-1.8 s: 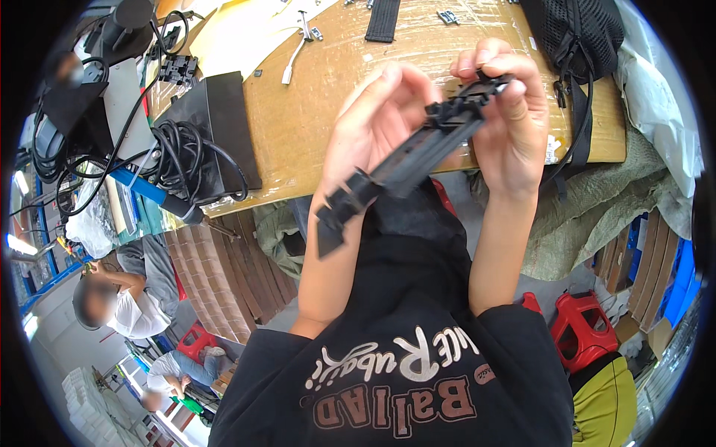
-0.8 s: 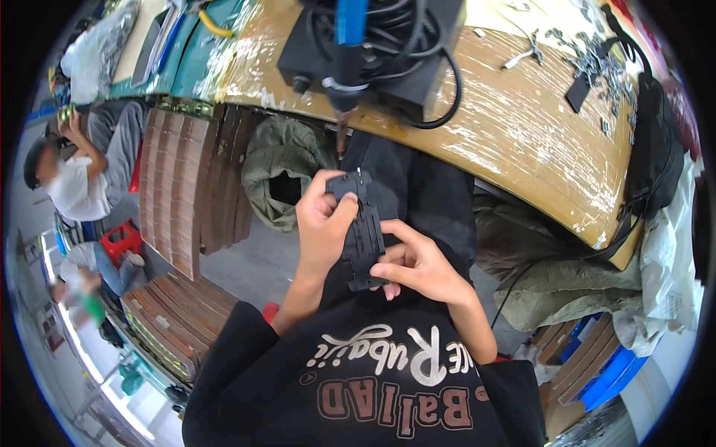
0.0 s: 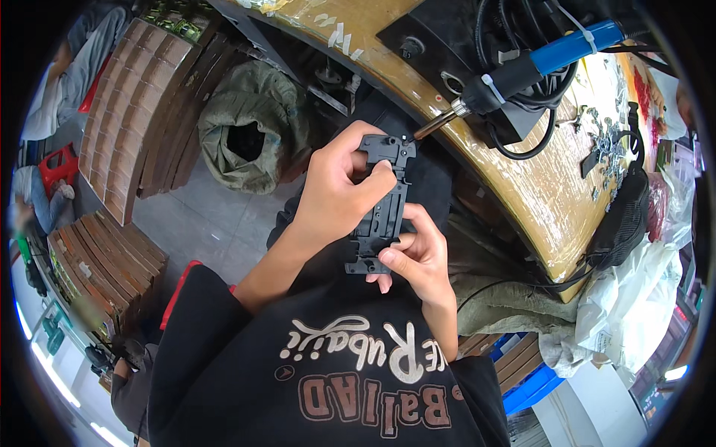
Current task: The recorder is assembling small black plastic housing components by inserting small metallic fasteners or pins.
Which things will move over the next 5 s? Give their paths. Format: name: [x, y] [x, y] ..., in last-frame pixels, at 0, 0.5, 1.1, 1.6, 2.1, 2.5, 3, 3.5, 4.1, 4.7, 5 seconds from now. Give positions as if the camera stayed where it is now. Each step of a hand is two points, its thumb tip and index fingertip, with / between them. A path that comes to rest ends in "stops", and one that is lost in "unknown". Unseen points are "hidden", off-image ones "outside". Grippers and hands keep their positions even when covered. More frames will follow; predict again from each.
black plastic housing: [380, 206] [382, 200] [377, 204] [371, 209] [374, 202] [407, 206] [507, 337] hidden hidden hidden hidden
small metallic pin: [404, 137] [403, 131] [396, 136] [390, 140] [395, 132] [425, 159] hidden hidden hidden hidden hidden
left hand: [386, 166]/[385, 152] [388, 160]/[387, 145] [384, 166]/[383, 152] [376, 167]/[379, 153] [381, 161]/[380, 147] [402, 177]/[398, 157] [404, 175]/[396, 158] [398, 170]/[389, 151] [305, 122]/[306, 107] outside outside
right hand: [379, 249]/[382, 211] [382, 243]/[384, 203] [379, 248]/[380, 210] [372, 250]/[373, 212] [377, 245]/[376, 209] [409, 232]/[410, 214] [497, 329]/[496, 334] [475, 292]/[476, 297] [598, 192]/[610, 194] [581, 191]/[585, 193] [586, 197]/[588, 196]

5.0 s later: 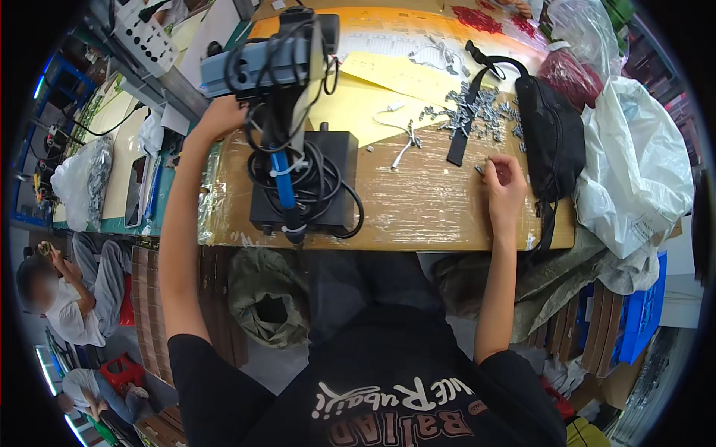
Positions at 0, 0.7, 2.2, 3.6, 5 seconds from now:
black plastic housing: hidden [279, 286] [453, 217] [342, 311] [342, 309]
small metallic pin: [479, 170] [481, 164] [491, 193] hidden [310, 266]
left hand: [243, 115]/[243, 108] [250, 292]/[292, 283] [472, 233]/[473, 212] [333, 289]/[332, 279] [323, 291]/[318, 282]
right hand: [489, 164]/[490, 162] [487, 166]/[488, 159] [499, 196]/[497, 186] [358, 313]/[352, 295] [347, 331]/[342, 312]

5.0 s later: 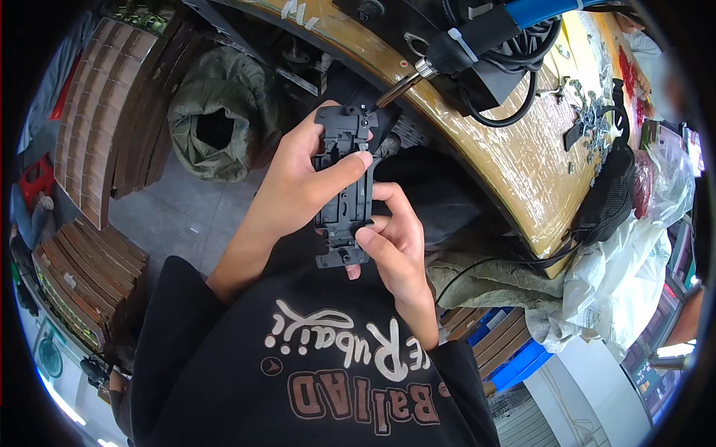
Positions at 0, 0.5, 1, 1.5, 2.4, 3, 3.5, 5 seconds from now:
black plastic housing: [345, 187] [347, 180] [348, 177] [478, 269] hidden hidden hidden hidden
left hand: [365, 158]/[361, 138] [366, 150]/[363, 131] [369, 148]/[367, 125] [359, 147]/[352, 144] [252, 98]/[252, 102] unknown
right hand: [356, 231]/[359, 197] [359, 223]/[360, 189] [360, 217]/[363, 188] [464, 268]/[473, 274] [457, 236]/[464, 235] [562, 155]/[564, 161] [572, 166]/[572, 169] [571, 167]/[574, 168]

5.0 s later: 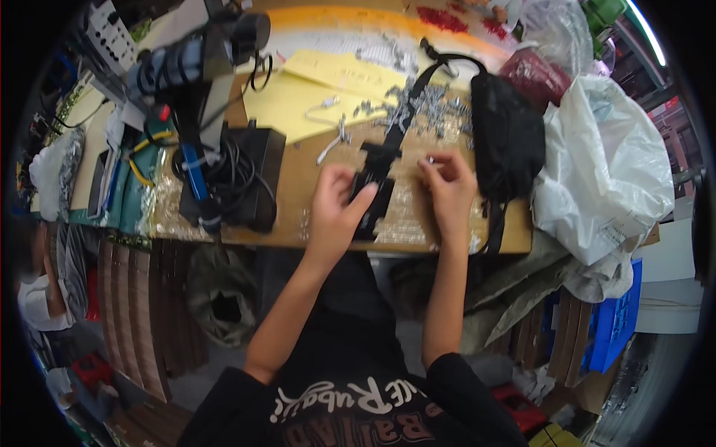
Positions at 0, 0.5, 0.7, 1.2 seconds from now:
black plastic housing: [373, 190] [367, 203] [366, 194] [358, 186]
small metallic pin: [428, 161] [417, 193] [423, 189] [413, 192]
left hand: [374, 189]/[357, 174] [382, 202]/[363, 171] [383, 198]/[370, 182] [376, 194]/[364, 182]
right hand: [423, 165]/[429, 161] [409, 200]/[418, 192] [411, 196]/[421, 185] [413, 197]/[412, 184]

